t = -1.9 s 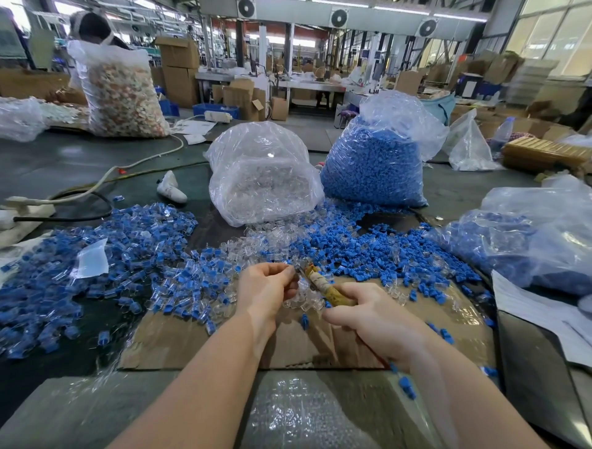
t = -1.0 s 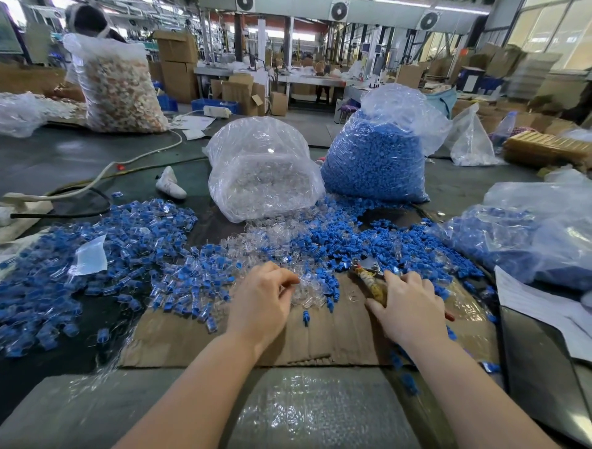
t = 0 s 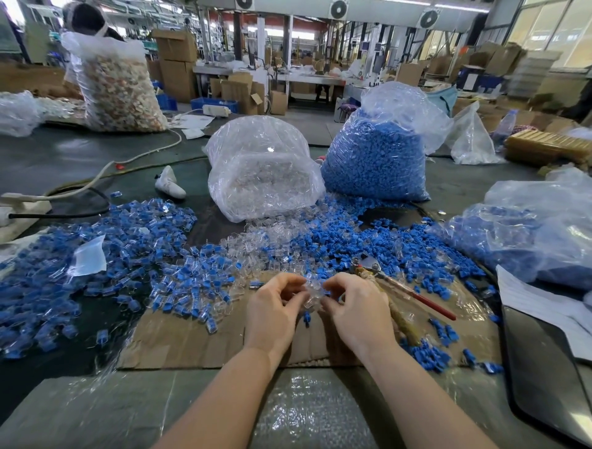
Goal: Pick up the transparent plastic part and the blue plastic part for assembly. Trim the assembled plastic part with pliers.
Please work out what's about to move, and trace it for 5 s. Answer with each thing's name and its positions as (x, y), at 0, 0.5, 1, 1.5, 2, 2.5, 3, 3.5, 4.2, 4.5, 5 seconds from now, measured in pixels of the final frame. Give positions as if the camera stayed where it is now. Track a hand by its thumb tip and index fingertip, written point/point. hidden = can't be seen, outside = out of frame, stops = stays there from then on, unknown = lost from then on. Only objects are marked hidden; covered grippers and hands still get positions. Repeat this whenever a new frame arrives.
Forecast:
pliers with yellow and red handles: (400, 298) (400, 298) (400, 298) (400, 298) (400, 298) (400, 298) (400, 298) (400, 298) (391, 292) (379, 275) (331, 295)
transparent plastic part: (307, 288) (304, 288) (304, 290) (307, 294) (305, 289) (307, 293) (308, 292) (308, 294) (307, 290) (301, 280) (289, 260)
blue plastic part: hidden hidden (318, 294) (315, 296) (314, 296) (314, 295) (315, 295) (315, 297) (311, 294) (307, 284) (292, 261)
left hand: (308, 292)/(309, 279) (303, 290)/(309, 284) (303, 294)/(305, 273) (307, 292)/(312, 291) (307, 294)/(312, 280) (309, 294)/(317, 287) (309, 293)/(316, 286) (309, 294)/(316, 287) (308, 292)/(314, 286) (302, 283)/(306, 277) (284, 262)/(286, 257)
right hand: (320, 288)/(321, 281) (336, 292)/(328, 286) (321, 295)/(323, 299) (315, 298)/(321, 309) (311, 298)/(316, 292) (315, 300)/(316, 300) (311, 302)/(316, 301) (312, 301)/(310, 289) (380, 297)/(412, 273) (373, 275)/(394, 281) (335, 316)/(334, 314)

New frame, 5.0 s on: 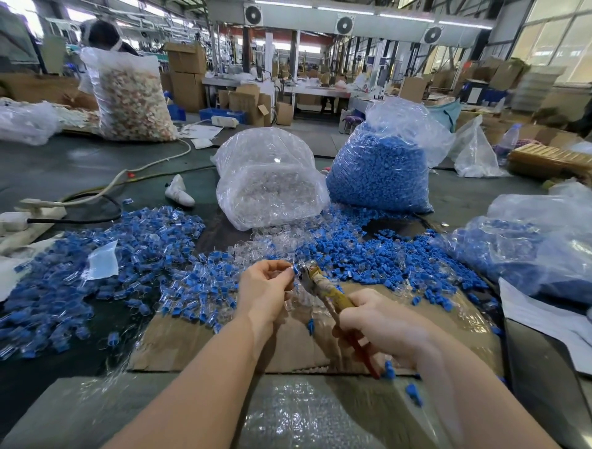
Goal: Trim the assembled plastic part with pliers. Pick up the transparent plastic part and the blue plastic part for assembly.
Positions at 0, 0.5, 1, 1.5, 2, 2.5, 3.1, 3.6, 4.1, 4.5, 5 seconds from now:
pliers with yellow and red handles: (335, 302) (335, 301) (338, 303) (377, 292) (380, 296) (392, 304) stops
transparent plastic part: hidden hidden hidden hidden hidden hidden (317, 304) (309, 298) stops
left hand: (289, 270)/(291, 265) (291, 270)/(293, 265) (293, 271)/(295, 265) (227, 265)/(231, 257) (282, 279)/(286, 269) (312, 298)/(313, 290) (315, 301)/(321, 288) (307, 298)/(312, 296) stops
right hand: (339, 324)/(337, 322) (340, 325)/(336, 321) (341, 321)/(341, 322) (370, 301)/(378, 282) (370, 298)/(389, 271) (342, 285)/(343, 287) (342, 288)/(340, 284) (324, 295)/(319, 288) (319, 300)/(317, 296) (312, 304)/(312, 300) (308, 304)/(305, 295)

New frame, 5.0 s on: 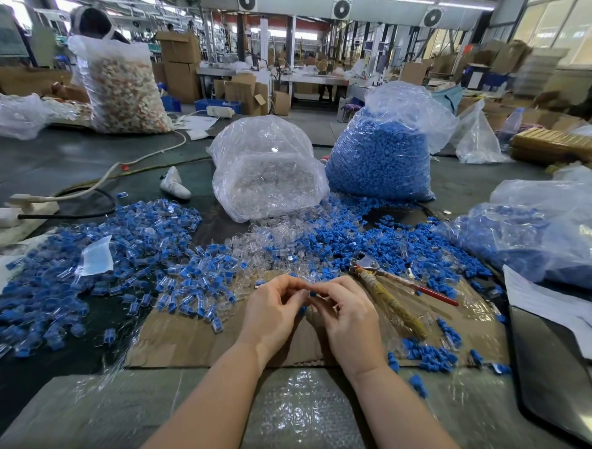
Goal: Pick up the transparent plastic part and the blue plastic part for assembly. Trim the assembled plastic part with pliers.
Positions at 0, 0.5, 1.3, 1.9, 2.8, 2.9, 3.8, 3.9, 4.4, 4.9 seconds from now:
pliers with yellow and red handles: (395, 296) (395, 296) (395, 296) (381, 284) (327, 295) (328, 295) (332, 289) (332, 286) (381, 283) (377, 286)
transparent plastic part: (307, 292) (306, 291) (305, 290) (303, 287) (292, 265) (292, 265) (292, 261) (289, 262) hidden hidden
blue plastic part: (312, 293) (311, 293) (311, 293) (309, 290) (294, 265) (295, 265) (295, 260) (292, 261) hidden hidden
left hand: (305, 291)/(312, 288) (307, 292)/(310, 287) (308, 292)/(311, 287) (305, 289)/(308, 284) (290, 265)/(293, 266) (291, 263)/(293, 265) (293, 263)/(296, 263) (287, 260)/(289, 260) (225, 261)/(231, 248) (299, 276)/(302, 264)
right hand: (309, 296)/(306, 287) (309, 298)/(313, 304) (322, 288)/(325, 276) (373, 285)/(398, 280) (333, 321)/(331, 317) (336, 321)/(332, 315) (335, 317)/(329, 317) (334, 318)/(325, 301) (373, 288)/(390, 278) (364, 288)/(385, 264)

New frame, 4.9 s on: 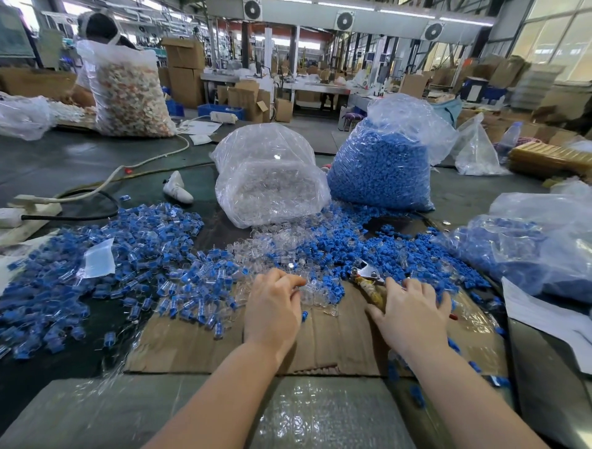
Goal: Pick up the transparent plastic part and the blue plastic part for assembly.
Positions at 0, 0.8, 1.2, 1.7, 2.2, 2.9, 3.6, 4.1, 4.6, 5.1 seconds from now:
pliers with yellow and red handles: (377, 295) (393, 303) stops
transparent plastic part: hidden hidden (319, 305) (318, 305) (314, 297) (298, 299) (306, 295) (307, 298) stops
left hand: (301, 284)/(304, 271) (305, 295)/(310, 290) (324, 301)/(323, 290) (318, 300)/(323, 296) (315, 297)/(317, 287) (298, 288)/(301, 285) (302, 294)/(313, 287) (307, 297)/(315, 290) (311, 305)/(316, 298) (307, 301)/(315, 291)
right hand: (364, 297)/(385, 273) (332, 293)/(334, 298) (333, 295)/(329, 300) (330, 294)/(327, 295) (325, 292)/(325, 283) (293, 306)/(287, 302) (324, 302)/(316, 297) (320, 301)/(320, 304) (316, 304)/(323, 314) (313, 306)/(308, 292)

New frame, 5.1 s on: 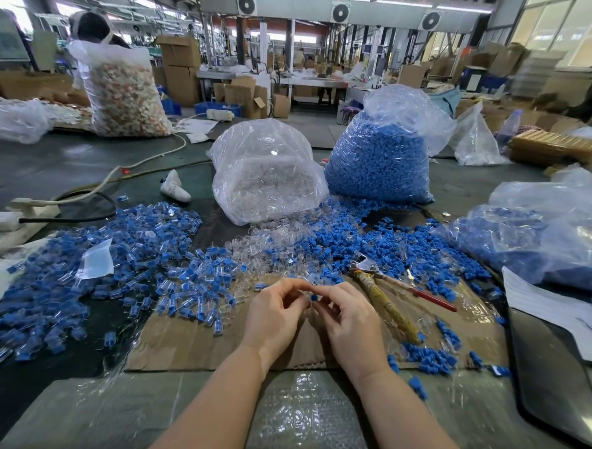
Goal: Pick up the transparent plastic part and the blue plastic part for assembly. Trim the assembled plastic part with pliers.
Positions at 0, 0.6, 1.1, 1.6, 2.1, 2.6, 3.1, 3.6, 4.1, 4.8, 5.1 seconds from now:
pliers with yellow and red handles: (390, 297) (390, 297) (381, 289) (335, 286) (328, 293) (330, 294) (340, 283) (379, 286) (396, 297) stops
transparent plastic part: (308, 295) (306, 293) (303, 287) (296, 264) (291, 265) (292, 265) (284, 266) hidden hidden hidden hidden
blue plastic part: (314, 297) (312, 297) (309, 289) (297, 265) (294, 266) (295, 265) hidden hidden hidden hidden hidden
left hand: (305, 296)/(314, 286) (309, 295)/(312, 289) (306, 288)/(308, 283) (294, 266)/(296, 261) (289, 268)/(292, 263) (288, 268)/(292, 261) (279, 264)/(284, 260) (228, 264)/(233, 249) (299, 284)/(302, 275) (295, 285)/(295, 274) (302, 290)/(298, 278)
right hand: (311, 301)/(306, 287) (352, 278)/(371, 257) (374, 286)/(393, 286) (334, 282)/(341, 307) (340, 325)/(333, 318) (340, 316)/(332, 313) (339, 314)/(329, 287) (369, 288)/(385, 271) (347, 281)/(344, 268) (347, 280)/(342, 282) (332, 292)/(327, 291)

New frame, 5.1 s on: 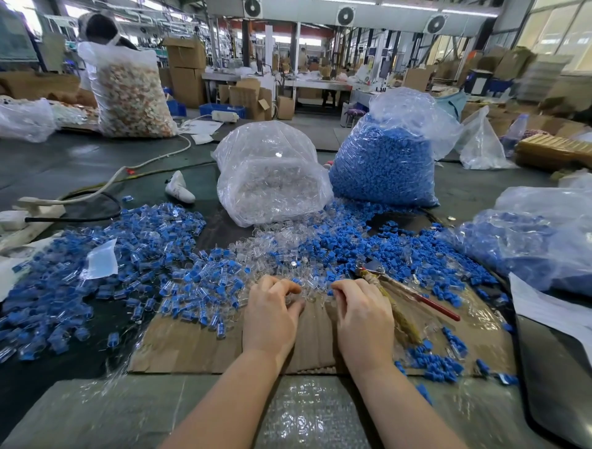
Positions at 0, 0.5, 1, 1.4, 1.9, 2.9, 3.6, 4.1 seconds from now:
pliers with yellow and red handles: (400, 299) (400, 299) (400, 299) (400, 299) (400, 299) (400, 299) (400, 299) (385, 292)
blue plastic part: hidden (328, 298) (326, 298) (319, 298) (316, 303) stops
left hand: (306, 293)/(302, 281) (312, 297)/(312, 284) (308, 296)/(319, 286) (305, 301)/(309, 281) (309, 303)/(314, 293) (309, 299)/(318, 294) (312, 303)/(314, 297) (309, 300)/(312, 294)
right hand: (336, 296)/(331, 295) (335, 299)/(330, 295) (334, 298)/(328, 293) (325, 299)/(323, 297) (315, 302)/(322, 309) (314, 307)/(309, 294) (343, 288)/(353, 269) (377, 291)/(403, 287)

